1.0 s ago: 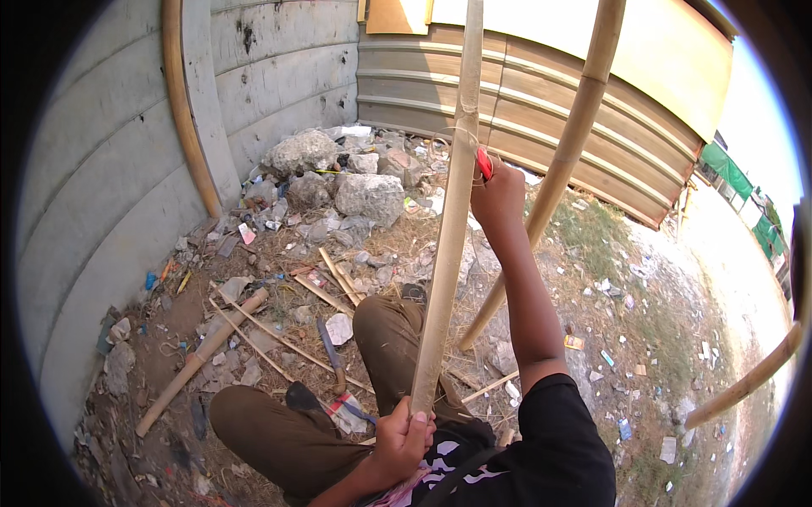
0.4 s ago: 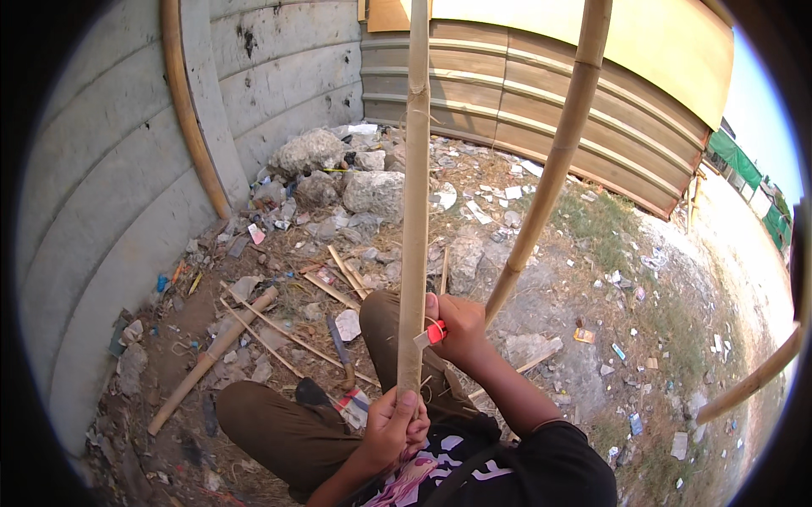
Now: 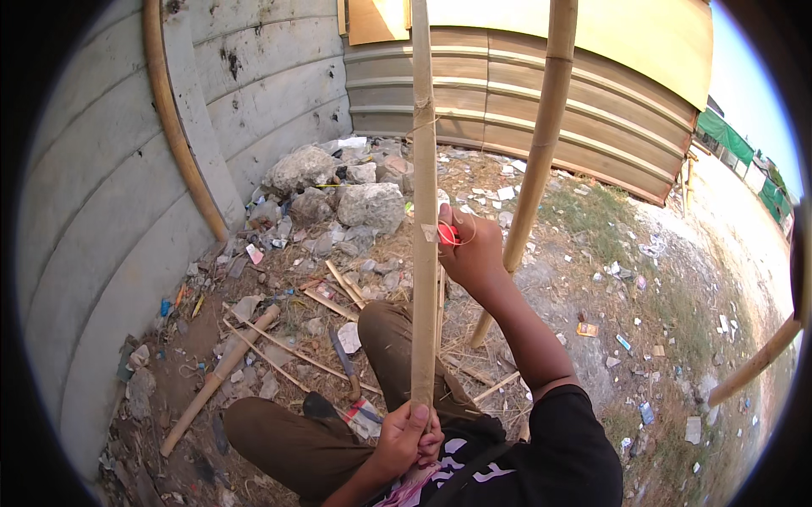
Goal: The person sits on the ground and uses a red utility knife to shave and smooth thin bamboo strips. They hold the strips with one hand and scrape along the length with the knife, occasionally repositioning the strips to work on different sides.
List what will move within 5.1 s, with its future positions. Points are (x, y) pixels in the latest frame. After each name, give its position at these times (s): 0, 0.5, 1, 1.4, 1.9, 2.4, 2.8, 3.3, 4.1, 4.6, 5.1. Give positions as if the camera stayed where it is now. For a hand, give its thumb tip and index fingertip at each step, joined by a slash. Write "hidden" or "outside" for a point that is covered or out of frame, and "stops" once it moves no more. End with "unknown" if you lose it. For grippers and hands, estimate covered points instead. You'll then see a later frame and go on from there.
long split bamboo strip: (425, 209) (462, 205) (387, 214) (393, 233) (432, 219) (350, 227) (377, 229) (345, 232) (317, 251) (286, 261) (303, 251)
red utility knife: (447, 233) (490, 109) (420, 372) (421, 393) (411, 363) (400, 383) (413, 352) (397, 389) (379, 315) (415, 368) (383, 380)
left hand: (420, 407)/(433, 425) (428, 411)/(441, 428) (392, 397)/(414, 414) (397, 421)/(411, 408) (389, 381)/(397, 380) (366, 389)/(393, 402) (379, 397)/(403, 411) (364, 397)/(385, 408) (375, 400)/(401, 414) (363, 413)/(381, 411) (362, 401)/(379, 390)
right hand: (438, 214)/(448, 234) (476, 114)/(484, 132) (411, 342)/(429, 357) (408, 360)/(430, 373) (405, 360)/(415, 349) (390, 357)/(408, 368) (396, 327)/(411, 343) (385, 357)/(404, 371) (379, 309)/(393, 322) (389, 343)/(410, 362) (377, 342)/(396, 358)

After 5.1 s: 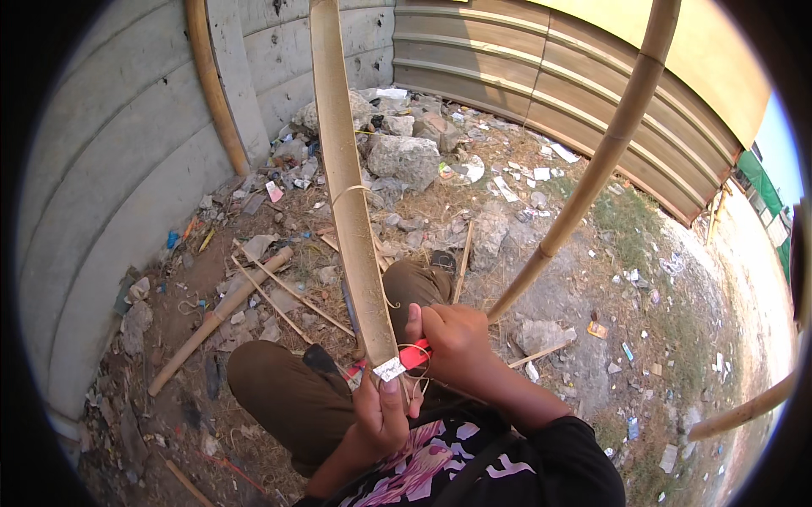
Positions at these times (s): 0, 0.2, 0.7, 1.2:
long split bamboo strip: (346, 196) (323, 196) (395, 180) (413, 181)
red utility knife: (414, 355) (403, 274) (456, 326) (428, 355)
left hand: (391, 378)/(408, 365) (392, 384)/(411, 377) (417, 385)/(437, 371) (389, 359)/(421, 375)
right hand: (414, 312)/(431, 333) (420, 246)/(429, 266) (430, 304)/(436, 328) (414, 337)/(432, 347)

